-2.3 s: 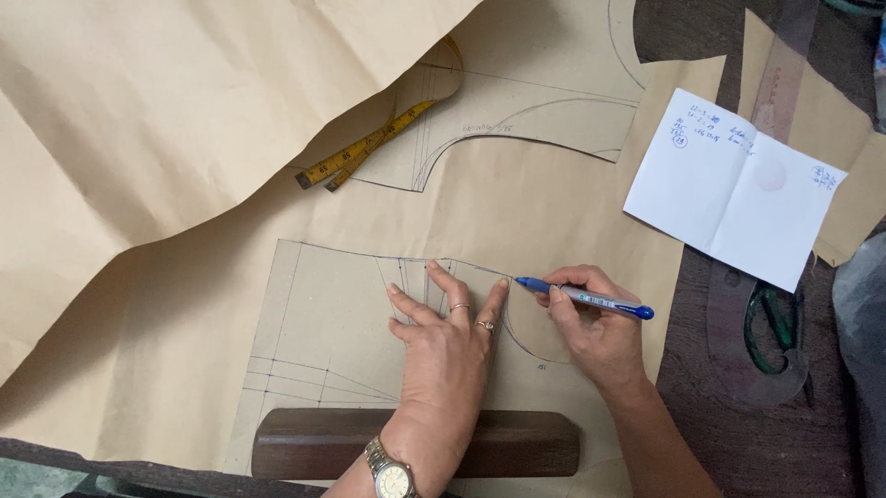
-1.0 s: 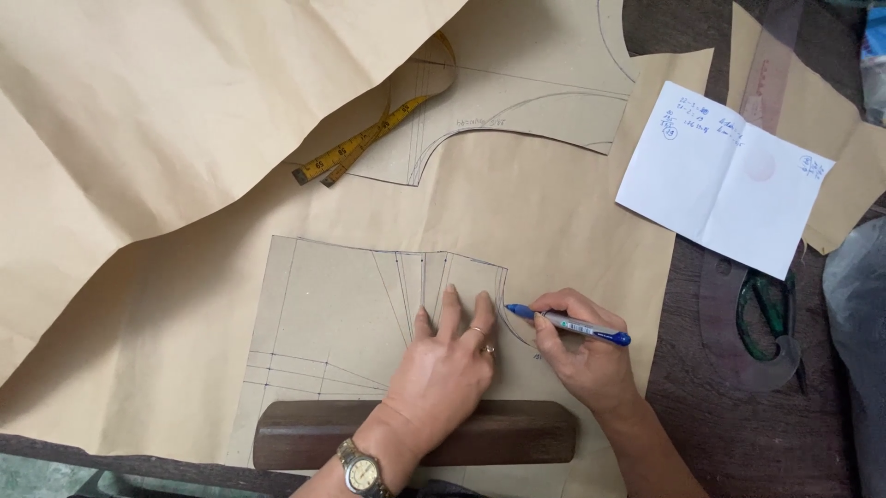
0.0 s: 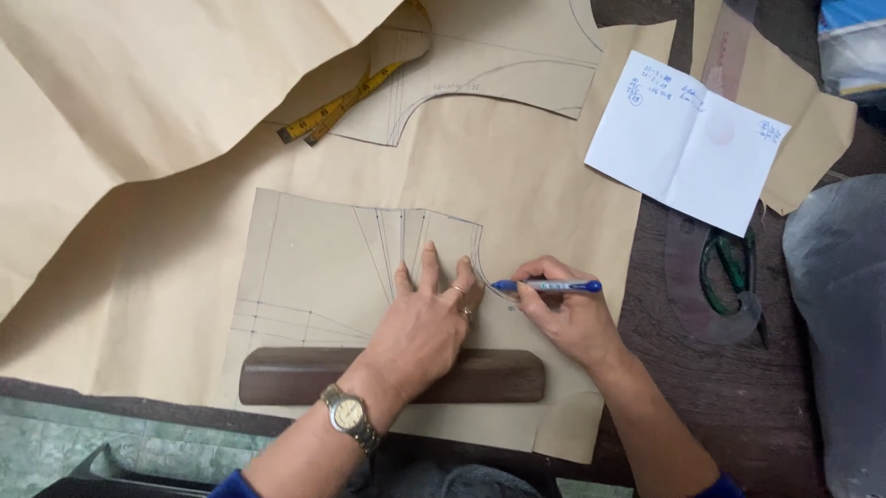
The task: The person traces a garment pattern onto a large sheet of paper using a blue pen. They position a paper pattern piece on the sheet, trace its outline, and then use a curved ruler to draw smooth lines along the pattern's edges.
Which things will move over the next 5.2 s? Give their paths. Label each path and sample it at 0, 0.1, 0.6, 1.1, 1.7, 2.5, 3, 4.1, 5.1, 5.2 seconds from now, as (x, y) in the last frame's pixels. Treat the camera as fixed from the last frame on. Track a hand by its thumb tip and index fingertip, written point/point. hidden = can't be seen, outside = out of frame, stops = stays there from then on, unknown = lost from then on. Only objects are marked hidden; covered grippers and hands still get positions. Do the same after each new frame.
blue and silver pen: (547, 286) (545, 284) (552, 287) (569, 287) (565, 285) (601, 289) (604, 292) (649, 291) (652, 325) (651, 325)
left hand: (460, 321)/(468, 294) (475, 324)/(475, 293) (496, 332)/(491, 307) (517, 330)/(497, 308) (551, 351)/(515, 317) (577, 370)/(555, 342) (587, 368)/(565, 332) (581, 361)/(577, 308) (566, 357)/(575, 312) (565, 356)/(576, 312)
right hand: (519, 286)/(515, 281) (516, 284)/(513, 282) (523, 291)/(520, 289) (541, 296)/(539, 293) (537, 296)/(535, 291) (574, 298)/(572, 301) (580, 301)/(576, 304) (621, 294)/(618, 299) (628, 320)/(623, 307) (627, 318)/(623, 306)

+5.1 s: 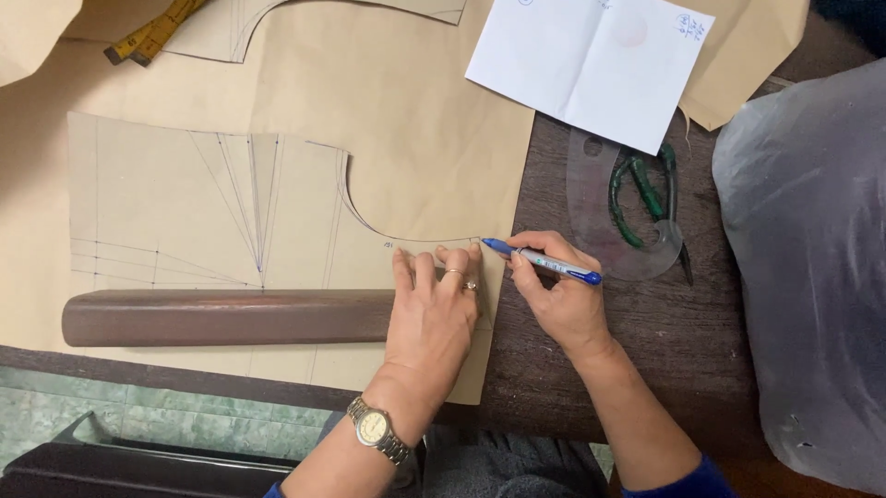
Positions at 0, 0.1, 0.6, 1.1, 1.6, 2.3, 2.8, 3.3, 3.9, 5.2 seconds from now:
blue and silver pen: (541, 259) (540, 258) (538, 264) (547, 314) (551, 335) (551, 336) (552, 339) (586, 355) (482, 400) (474, 385)
left hand: (457, 299)/(468, 250) (455, 299)/(469, 250) (462, 304)/(468, 249) (456, 299)/(463, 252) (453, 302)/(463, 251) (462, 310)/(463, 253) (457, 308)/(463, 251) (470, 318)/(476, 260) (406, 377)/(424, 359) (383, 383)/(440, 331)
right hand: (515, 254)/(511, 240) (514, 252)/(511, 240) (513, 257)/(511, 244) (520, 305)/(512, 298) (523, 328)/(515, 322) (523, 327)/(515, 321) (522, 334)/(515, 330) (554, 344)/(551, 334) (456, 396)/(455, 394) (448, 380)/(446, 381)

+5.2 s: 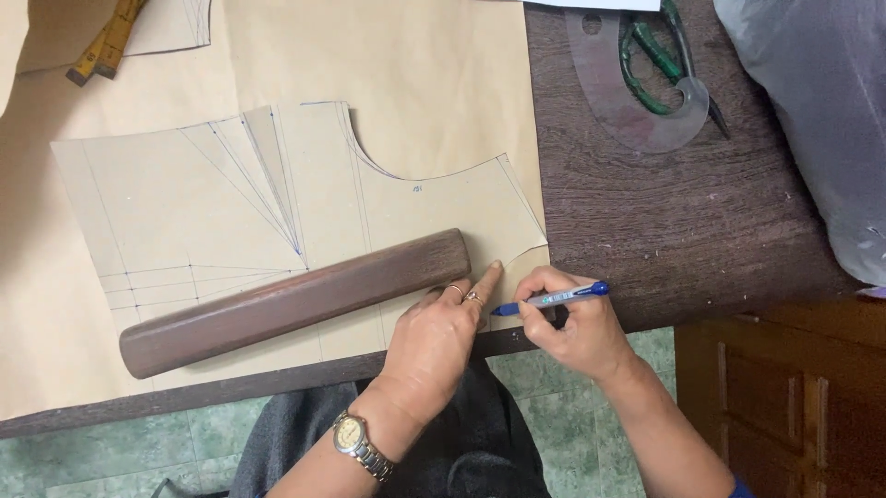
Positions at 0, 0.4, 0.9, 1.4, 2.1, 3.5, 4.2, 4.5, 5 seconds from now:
blue and silver pen: (550, 299) (562, 279) (561, 282) (559, 286) (601, 259) (617, 261) (606, 263) (605, 262) (572, 292)
left hand: (453, 334)/(494, 264) (450, 333)/(493, 266) (483, 254)/(498, 251) (491, 258)/(496, 243) (499, 245)/(528, 239) (499, 233)/(535, 236) (497, 233)/(534, 235) (500, 234)/(539, 227) (497, 235)/(533, 227)
right hand: (522, 303)/(520, 305) (532, 278)/(528, 280) (527, 278)/(528, 274) (525, 280)/(527, 277) (572, 252)/(571, 248) (587, 248)/(583, 242) (579, 249)/(575, 249) (578, 249)/(574, 249) (537, 280)/(537, 280)

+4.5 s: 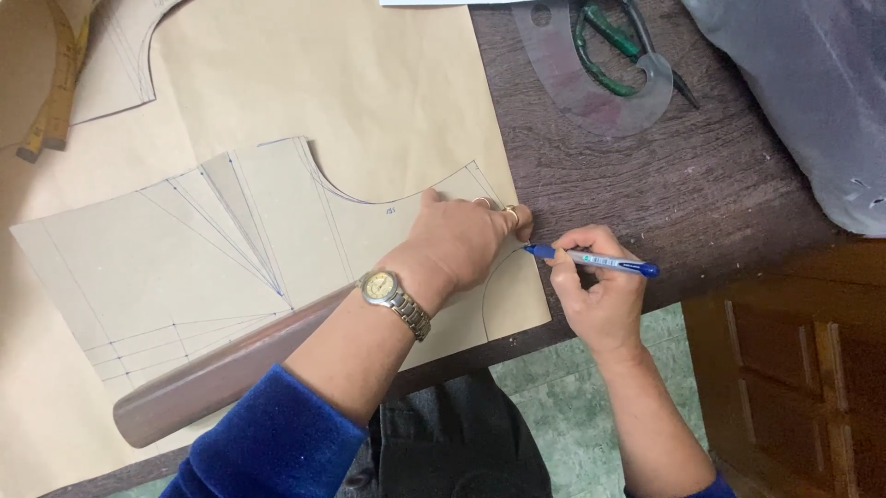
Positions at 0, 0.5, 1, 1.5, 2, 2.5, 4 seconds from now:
blue and silver pen: (591, 259) (562, 295) (638, 230) (392, 230) (269, 106) (229, 140) (231, 140)
left hand: (483, 244)/(522, 230) (480, 245)/(516, 231) (431, 262)/(445, 238) outside/(86, 479) (236, 292)/(248, 247) (251, 284)/(253, 229) (240, 285)/(239, 229)
right hand: (562, 250)/(559, 250) (526, 286)/(526, 286) (598, 217)/(595, 214) (354, 236)/(348, 219) (227, 132)/(228, 109) (198, 163)/(201, 156) (202, 167)/(200, 161)

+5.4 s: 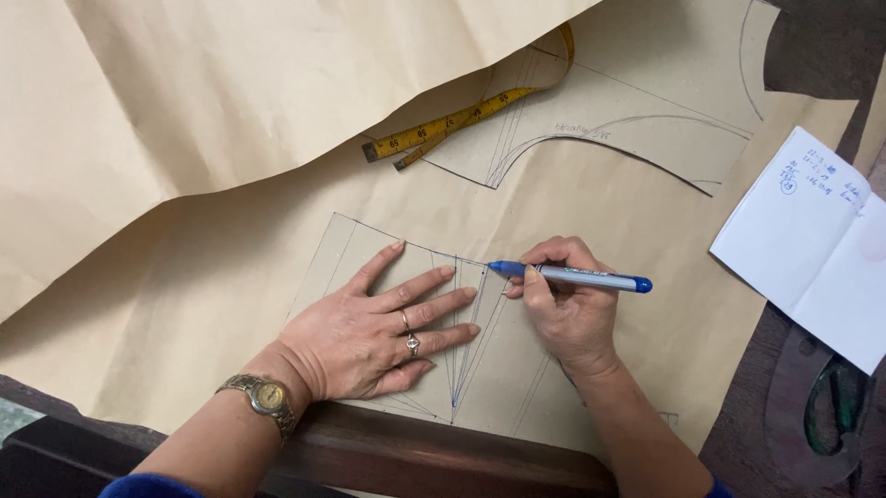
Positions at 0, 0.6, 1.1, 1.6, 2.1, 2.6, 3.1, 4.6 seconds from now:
blue and silver pen: (570, 275) (590, 278) (601, 287) (601, 286) (611, 309) (530, 410) (526, 408) (501, 453)
right hand: (527, 266)/(526, 264) (542, 267)/(543, 262) (559, 273)/(556, 270) (559, 272)/(555, 269) (563, 291)/(561, 289) (489, 412)/(487, 408) (484, 408)/(485, 408) (472, 435)/(468, 427)

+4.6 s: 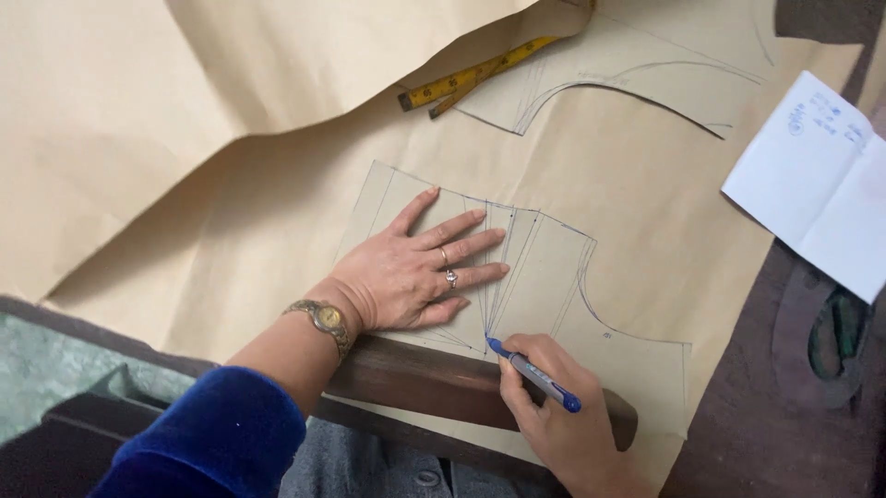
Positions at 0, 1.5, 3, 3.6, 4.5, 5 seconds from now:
blue and silver pen: (534, 375) (535, 371) (538, 382) (540, 381) (549, 384) (544, 396)
left hand: (468, 306)/(506, 270) (482, 318)/(497, 269) stops

